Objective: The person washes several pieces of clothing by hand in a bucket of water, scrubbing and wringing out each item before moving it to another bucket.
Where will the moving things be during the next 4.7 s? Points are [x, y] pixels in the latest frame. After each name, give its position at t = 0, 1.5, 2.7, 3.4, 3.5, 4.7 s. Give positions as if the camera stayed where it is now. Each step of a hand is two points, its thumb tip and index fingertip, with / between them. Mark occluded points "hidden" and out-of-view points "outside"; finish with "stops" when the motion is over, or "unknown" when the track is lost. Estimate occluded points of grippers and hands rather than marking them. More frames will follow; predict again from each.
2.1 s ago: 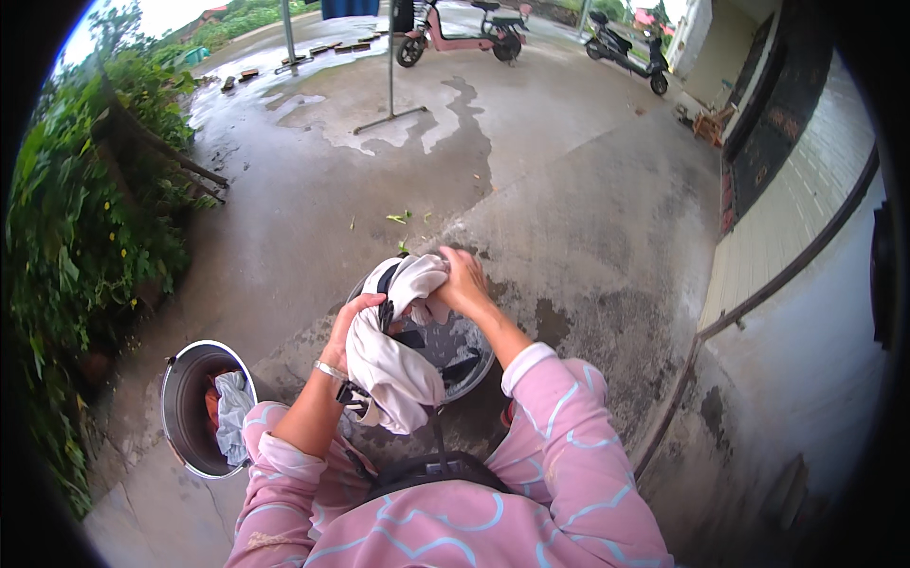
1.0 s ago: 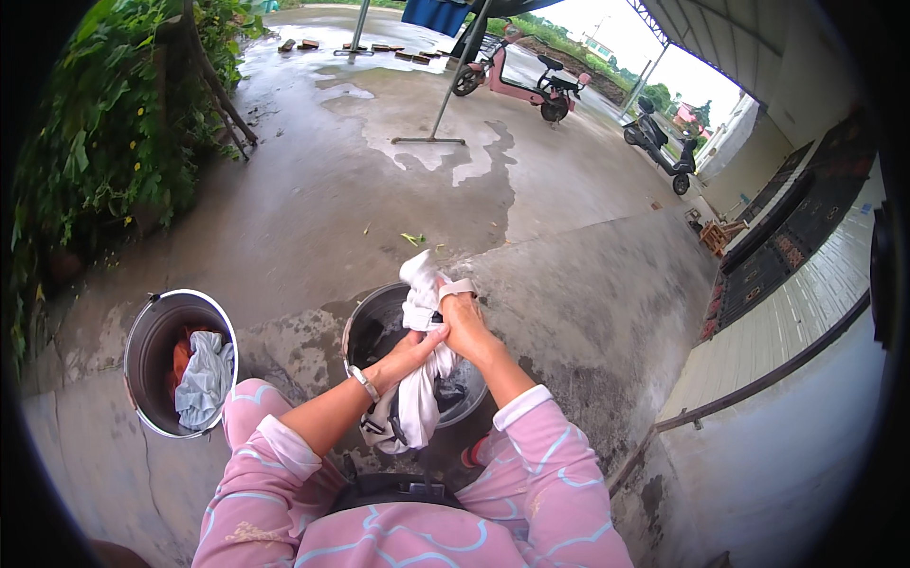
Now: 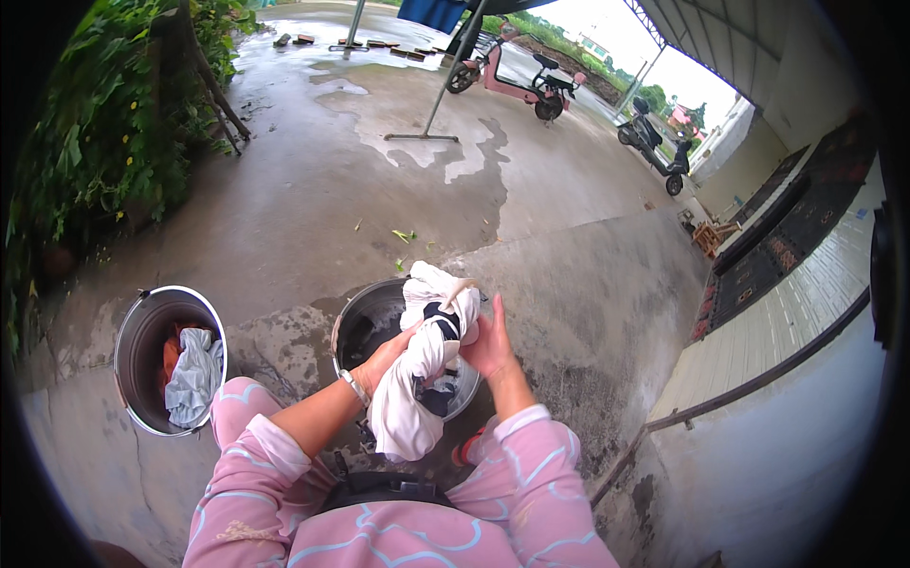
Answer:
white garment with dark stripes: [422, 355] [408, 348] [412, 346] [417, 357] [413, 359] [394, 365]
left hand: [420, 321]/[446, 335] [392, 292]/[410, 329] [427, 331]/[419, 310] [428, 316]/[447, 338] [426, 316]/[447, 336] [423, 329]/[426, 324]
right hand: [494, 297]/[448, 302] [449, 339]/[405, 336] [424, 296]/[430, 283] [495, 267]/[435, 255] [495, 269]/[431, 256] [384, 298]/[392, 296]

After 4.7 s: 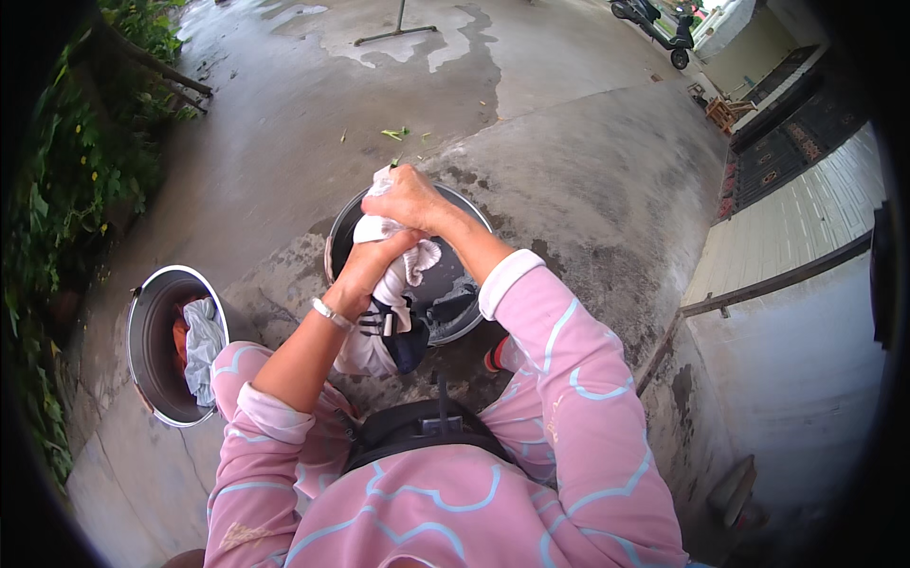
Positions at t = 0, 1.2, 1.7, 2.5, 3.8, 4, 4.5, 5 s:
white garment with dark stripes: [390, 284] [240, 165] [157, 305] [195, 335] stops
left hand: [418, 233]/[423, 226] [292, 131]/[269, 95] [162, 303]/[134, 280] [419, 278]/[432, 283] [419, 289]/[431, 298] [418, 292]/[431, 300] [419, 293]/[427, 300] [429, 301]/[433, 308]
right hand: [368, 206]/[380, 201] [469, 175]/[429, 191] [435, 225]/[417, 250] [428, 281]/[432, 308] [431, 285]/[441, 324] [432, 288]/[444, 324] [426, 291]/[442, 323] [436, 298]/[440, 331]

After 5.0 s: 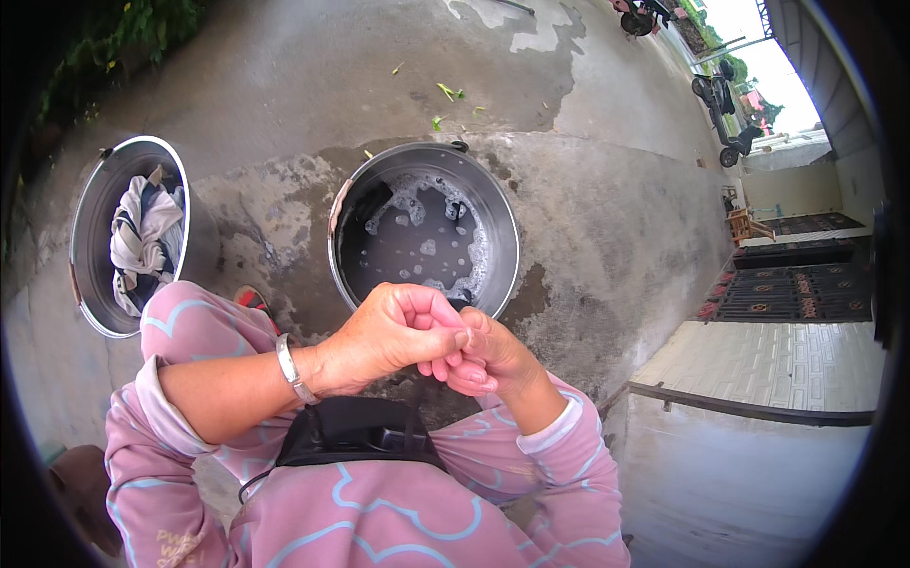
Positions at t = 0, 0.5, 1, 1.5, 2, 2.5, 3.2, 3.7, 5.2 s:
left hand: [464, 334]/[462, 341] [466, 335]/[462, 340] [470, 334]/[460, 345] [466, 341]/[453, 350] [462, 338]/[458, 340] [453, 333]/[444, 332] [449, 326]/[455, 331] [453, 320]/[461, 316] [451, 317]/[450, 318]
right hand: [472, 332]/[456, 366] [472, 335]/[458, 371] [467, 339]/[449, 377] [466, 340]/[458, 377] [464, 344]/[467, 378] [453, 328]/[446, 368] [463, 329]/[452, 367] [467, 320]/[457, 353] [463, 315]/[453, 340]

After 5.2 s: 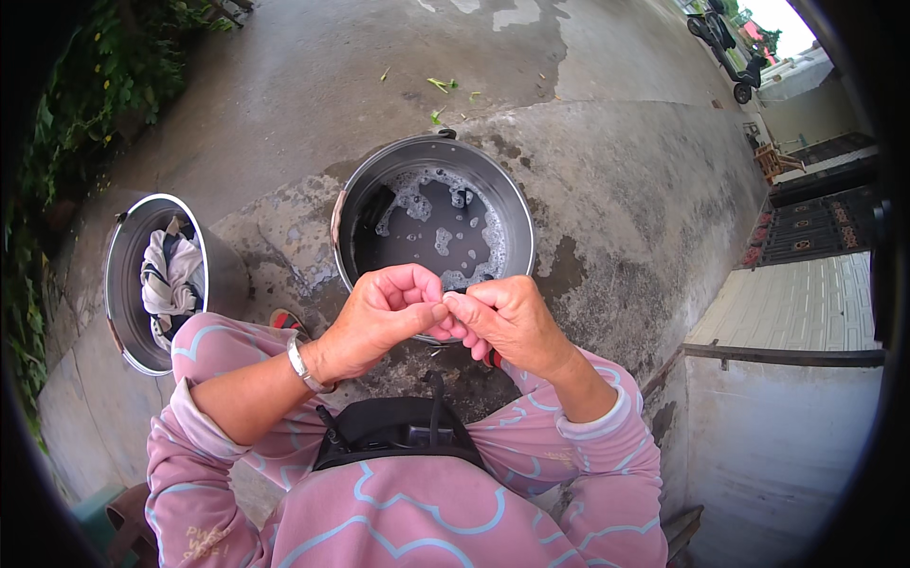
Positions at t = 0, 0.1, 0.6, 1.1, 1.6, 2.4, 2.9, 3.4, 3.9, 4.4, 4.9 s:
black garment: [374, 209] [374, 209] [374, 209] [374, 209] [374, 209] [374, 209] [447, 221] [441, 269] [464, 235] [445, 159] [382, 188]
left hand: [442, 304]/[442, 305] [441, 303]/[442, 304] [439, 305]/[438, 305] [433, 296]/[441, 297] [419, 271]/[422, 273] [366, 215]/[370, 215] [374, 219]/[383, 214] [360, 217]/[367, 216] [415, 258]/[406, 207] [402, 195]/[410, 184] [344, 163]/[348, 155]
right hand: [454, 300]/[453, 327] [452, 300]/[453, 329] [453, 298]/[450, 331] [455, 287]/[444, 323] [440, 286]/[445, 318] [409, 317]/[415, 298] [450, 252]/[456, 244] [442, 278]/[436, 254] [497, 202]/[492, 199] [489, 160]/[475, 132] [445, 164]/[440, 180]

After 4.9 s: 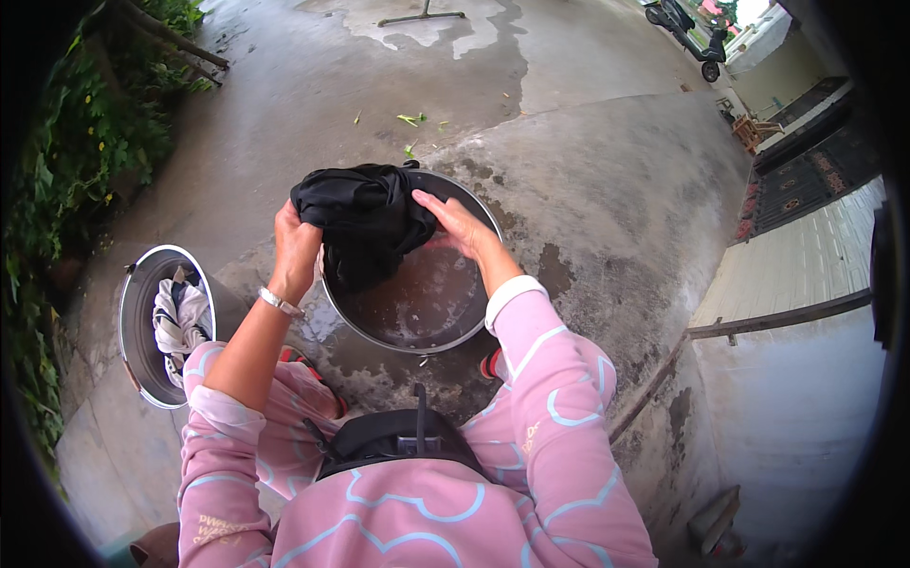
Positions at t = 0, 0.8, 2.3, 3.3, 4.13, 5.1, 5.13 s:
black garment: [365, 220] [352, 233] [431, 300] stops
small blue-gray garment: hidden hidden [420, 242] [426, 223] [401, 225] [406, 255] [411, 251]
left hand: [325, 200]/[329, 193] [318, 214]/[320, 212] [404, 268]/[396, 254] [401, 252]/[395, 236] [389, 214]/[401, 224] [377, 233]/[390, 238] [380, 231]/[395, 237]
right hand: [418, 191]/[419, 206] [389, 306]/[394, 287] [436, 206]/[456, 217] [458, 213]/[471, 199] [374, 252]/[386, 251] [415, 244]/[424, 239] [413, 240]/[421, 233]

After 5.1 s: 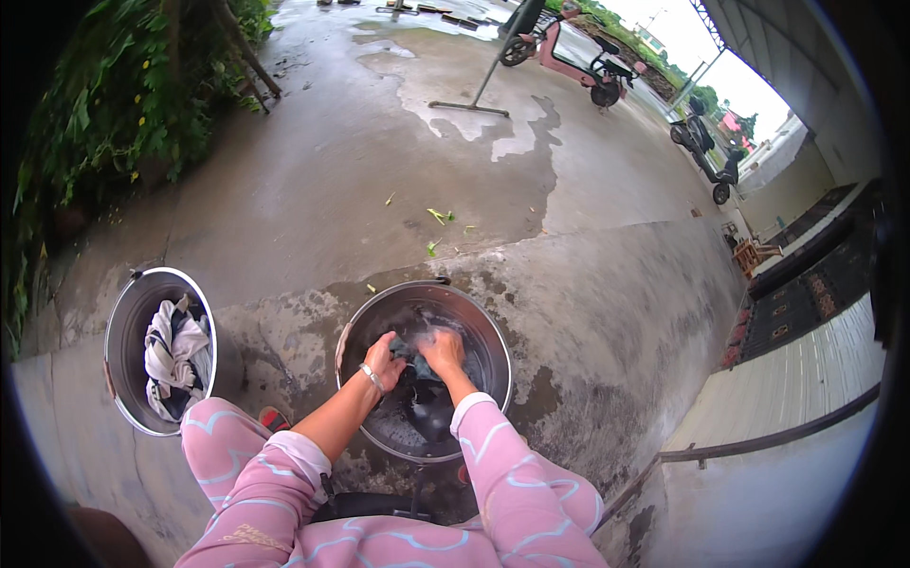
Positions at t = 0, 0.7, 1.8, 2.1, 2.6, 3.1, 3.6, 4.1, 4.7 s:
small blue-gray garment: [412, 352] [420, 347] [401, 353] [420, 335] [427, 333] [419, 336] [407, 342] [440, 350] [431, 347]
left hand: [388, 328]/[399, 335] [405, 324]/[412, 330] [393, 332]/[404, 337] [381, 324]/[388, 331] [412, 340]/[408, 327] [396, 338]/[399, 316] [389, 343]/[398, 323] [424, 347]/[421, 335] [398, 317]/[402, 314]
right hand: [416, 342]/[425, 336] [437, 319]/[438, 329] [408, 338]/[409, 347] [433, 318]/[428, 321] [438, 310]/[439, 326] [431, 328]/[445, 323] [415, 333]/[415, 334] [455, 315]/[450, 324] [467, 321]/[474, 332]

